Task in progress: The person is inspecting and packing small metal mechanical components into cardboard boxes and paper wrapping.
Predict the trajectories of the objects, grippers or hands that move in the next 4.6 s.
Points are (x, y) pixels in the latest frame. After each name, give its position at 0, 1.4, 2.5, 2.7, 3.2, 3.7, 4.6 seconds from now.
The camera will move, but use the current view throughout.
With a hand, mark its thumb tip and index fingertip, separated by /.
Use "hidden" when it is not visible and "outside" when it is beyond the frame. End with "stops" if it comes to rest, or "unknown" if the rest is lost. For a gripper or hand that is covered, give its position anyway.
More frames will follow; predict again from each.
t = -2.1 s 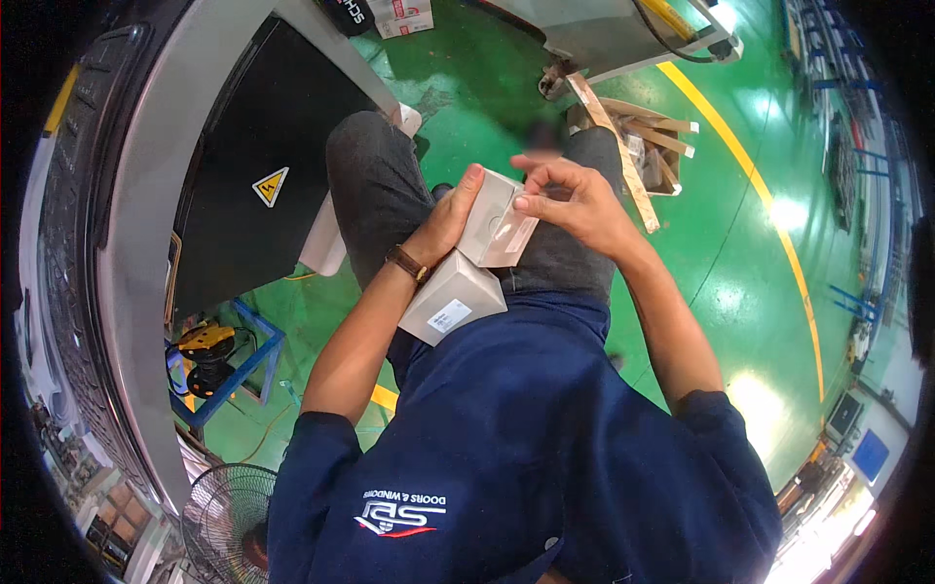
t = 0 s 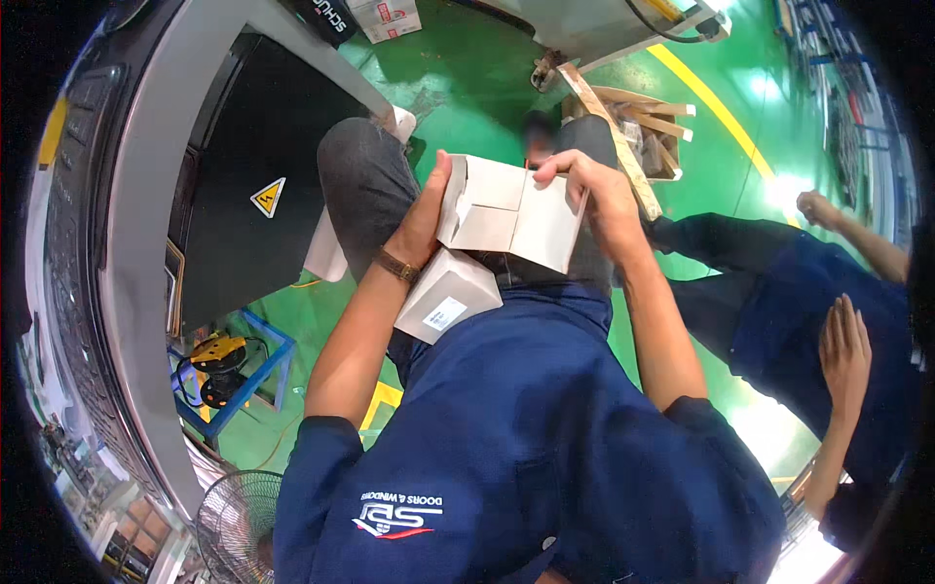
small cardboard box with flap lid: (494, 209) (485, 193) (471, 174) (469, 173) (474, 177) (521, 204) (547, 218)
white wrapping paper: hidden (482, 193) (489, 185) (497, 193) (515, 180) (530, 209) (558, 215)
left hand: (445, 150)/(494, 168) (465, 205)/(485, 174) (479, 194)/(456, 146) (470, 187)/(456, 151) (443, 177)/(452, 165) (496, 196)/(498, 161) (532, 219)/(527, 204)
right hand: (561, 183)/(549, 183) (497, 231)/(514, 134) (490, 186)/(509, 158) (514, 165)/(517, 165) (539, 164)/(532, 173) (558, 200)/(568, 208) (602, 183)/(602, 198)

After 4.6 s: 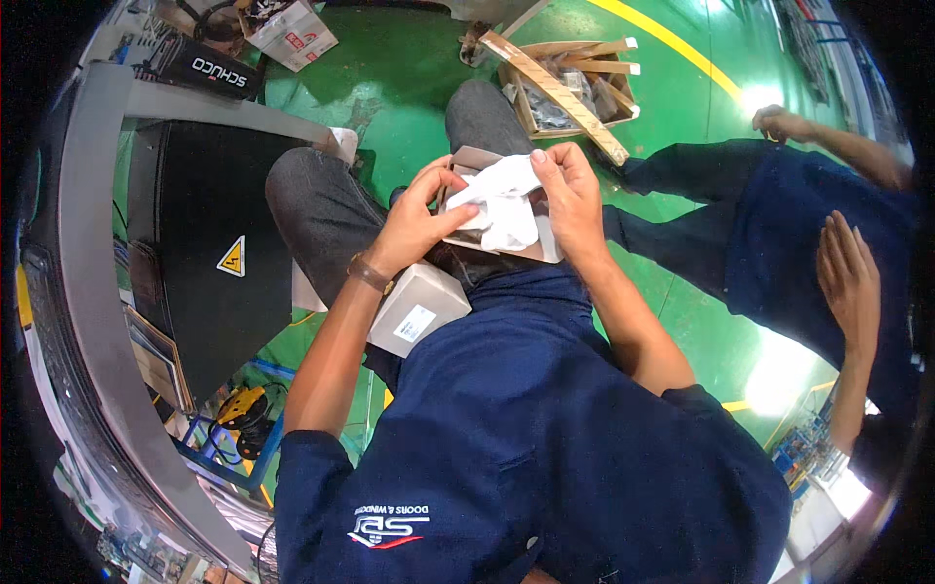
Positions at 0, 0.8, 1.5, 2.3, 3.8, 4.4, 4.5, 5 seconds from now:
small cardboard box with flap lid: (489, 204) (485, 205) (490, 194) (465, 233) (483, 214) (478, 216) (478, 212) (483, 173)
white wrapping paper: (498, 200) (489, 202) (493, 194) (480, 214) (503, 188) (508, 212) (516, 209) (521, 197)
left hand: (474, 211)/(467, 196) (454, 194)/(458, 198) (460, 202)/(459, 203) (472, 228)/(475, 182) (471, 216)/(466, 179) (484, 237)/(477, 185) (486, 245)/(479, 180) (491, 241)/(481, 180)
right hand: (535, 154)/(540, 168) (510, 207)/(526, 202) (504, 200)/(510, 175) (479, 215)/(484, 190) (508, 223)/(522, 200) (517, 199)/(526, 193) (530, 180)/(538, 182) (546, 154)/(546, 167)

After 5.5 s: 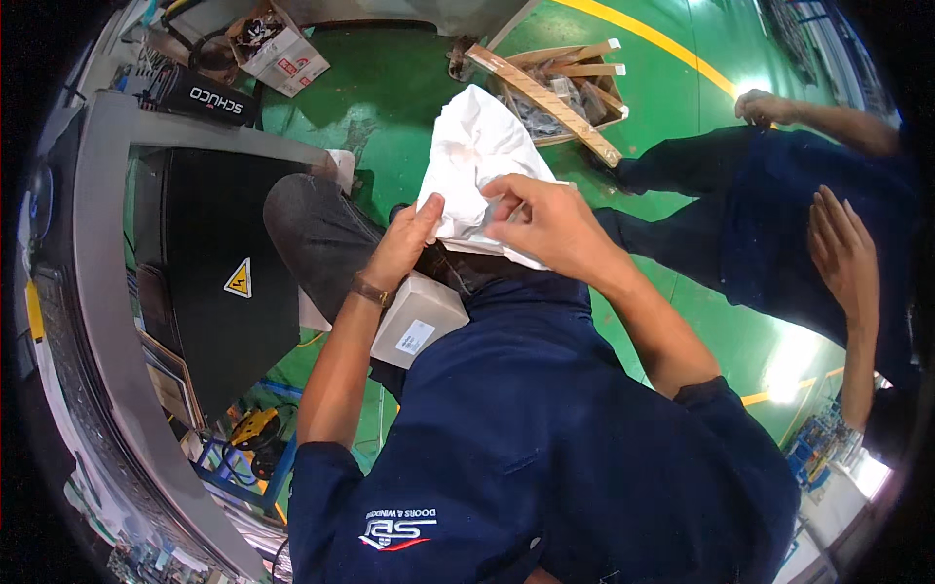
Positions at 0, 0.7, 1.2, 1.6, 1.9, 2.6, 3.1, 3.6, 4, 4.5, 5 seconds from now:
small cardboard box with flap lid: (510, 192) (556, 207) (560, 213) (559, 213) (562, 205) (557, 206) hidden hidden hidden (563, 198) (568, 203)
white wrapping paper: (481, 169) (496, 178) (488, 182) (486, 180) (484, 180) (468, 197) (463, 201) (467, 197) (462, 200) (469, 209) (478, 212)
black metal roller component: hidden (447, 195) (444, 196) (444, 197) (448, 194) (429, 216) (417, 203) (415, 203) (418, 204) (424, 209) (450, 218)
left hand: (435, 198)/(456, 206) (417, 192)/(449, 197) (410, 201)/(444, 204) (408, 200)/(440, 207) (416, 201)/(450, 192) (406, 197)/(439, 187) (397, 197)/(421, 194) (392, 197)/(411, 196) (392, 199)/(419, 195) (396, 196)/(426, 198) (425, 205)/(451, 199)
right hand: (494, 231)/(491, 194) (457, 281)/(431, 237) (471, 235)/(477, 204) (454, 243)/(456, 212) (461, 230)/(468, 206) (478, 244)/(470, 175) (499, 222)/(490, 171) (523, 195)/(517, 151) (505, 209)/(493, 176) (480, 213)/(467, 180) (456, 199)/(457, 173)

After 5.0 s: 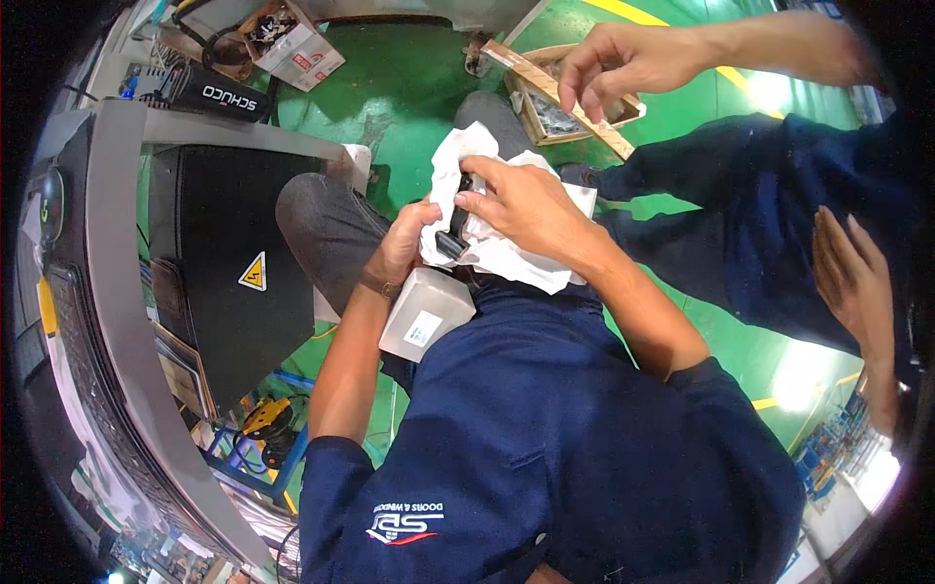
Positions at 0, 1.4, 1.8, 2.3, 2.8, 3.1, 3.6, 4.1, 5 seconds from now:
small cardboard box with flap lid: (577, 201) hidden hidden hidden (473, 184) (482, 179) (480, 179) (482, 173) (484, 240)
white wrapping paper: (486, 212) (504, 201) (503, 213) (497, 220) (500, 235) (502, 238) (504, 235) (511, 232) (528, 230)
black metal roller component: (457, 219) (502, 192) (481, 224) (491, 223) (489, 241) (498, 241) (503, 231) (506, 224) (513, 210)
left hand: (433, 206)/(460, 198) (437, 184)/(471, 181) (432, 183)/(468, 183) (437, 181)/(471, 180) (440, 186)/(472, 172) (444, 184)/(475, 171) (443, 183)/(475, 171) (436, 178)/(477, 173) (479, 237)/(481, 180)
right hand: (463, 200)/(464, 173) (505, 200)/(504, 184) (515, 228)/(508, 201) (520, 235)/(518, 209) (522, 249)/(516, 227) (537, 244)/(525, 227) (529, 241)/(528, 218) (529, 232)/(533, 209) (536, 210)/(537, 191)

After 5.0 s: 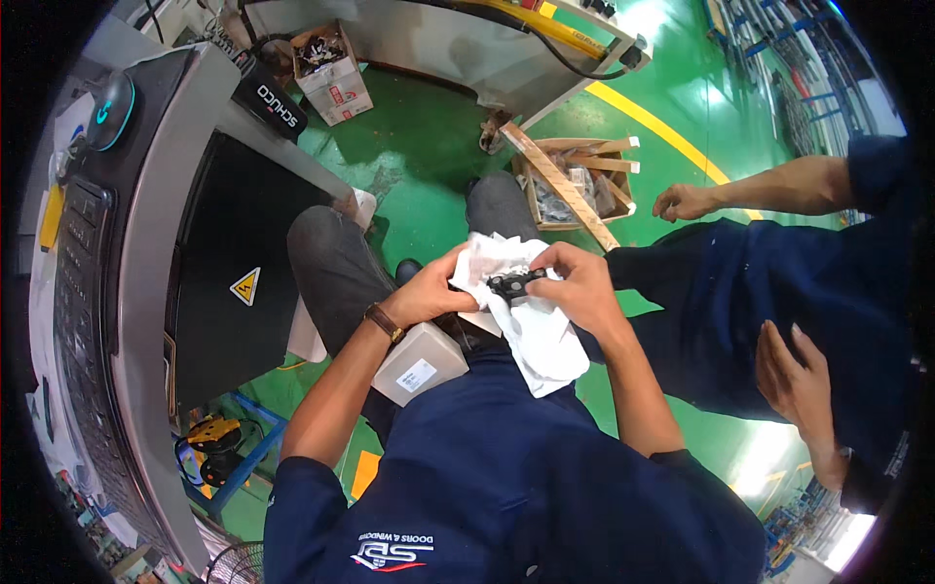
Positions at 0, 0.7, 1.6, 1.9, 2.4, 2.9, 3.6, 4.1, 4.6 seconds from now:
small cardboard box with flap lid: (481, 307) (486, 305) (494, 301) (495, 292) (487, 296) (483, 300) (491, 299) stops
white wrapping paper: (523, 304) (487, 269) (495, 303) (492, 293) (481, 297) (478, 299) (488, 293) (483, 298) (477, 302)
left hand: (478, 302)/(488, 252) (479, 290)/(489, 263) (474, 299)/(489, 238) (486, 296)/(483, 236) (490, 305)/(490, 242) (466, 294)/(481, 242) (487, 287)/(484, 250) (482, 294)/(471, 262) (471, 295)/(476, 262)
right hand: (534, 287)/(537, 271) (495, 298)/(510, 244) (496, 296)/(498, 278) (501, 291)/(513, 273) (510, 288)/(516, 272) (509, 286)/(505, 259) (507, 294)/(509, 241) (498, 287)/(491, 254) (494, 310)/(479, 270)

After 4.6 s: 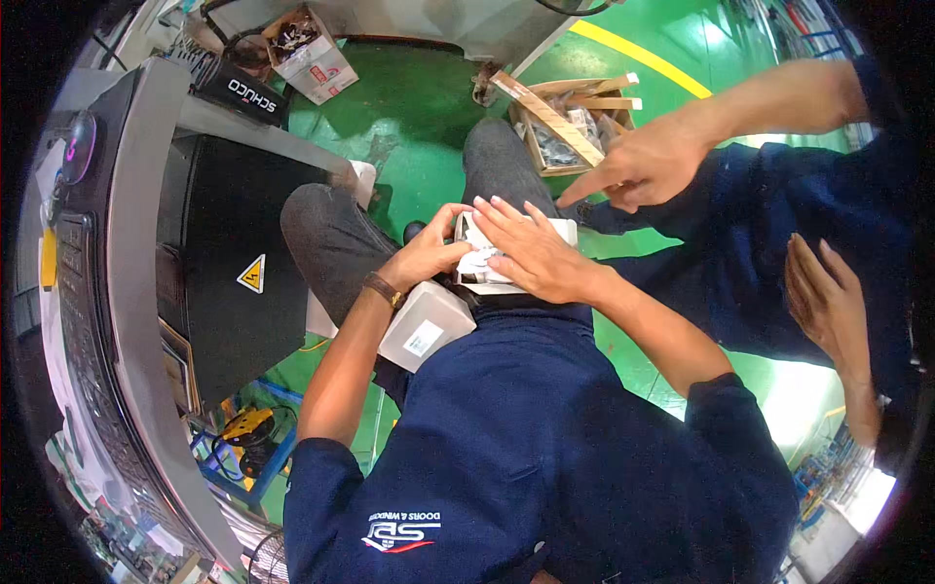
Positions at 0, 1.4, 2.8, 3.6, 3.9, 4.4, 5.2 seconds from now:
small cardboard box with flap lid: (494, 254) (504, 246) (498, 243) (491, 234) (489, 233) (475, 220) (370, 184)
white wrapping paper: (481, 253) (472, 232) (491, 247) (490, 219) (485, 230) (561, 191) (443, 259)
left hand: (475, 246)/(477, 212) (484, 246)/(480, 209) (463, 246)/(473, 203) (466, 239)/(460, 197) (462, 239)/(460, 201) (441, 228)/(445, 191) (342, 221)/(333, 199)
right hand: (498, 258)/(478, 218) (559, 240)/(552, 227) (508, 274)/(521, 263) (486, 236)/(505, 202) (484, 252)/(486, 210) (553, 219)/(538, 194) (448, 287)/(428, 261)

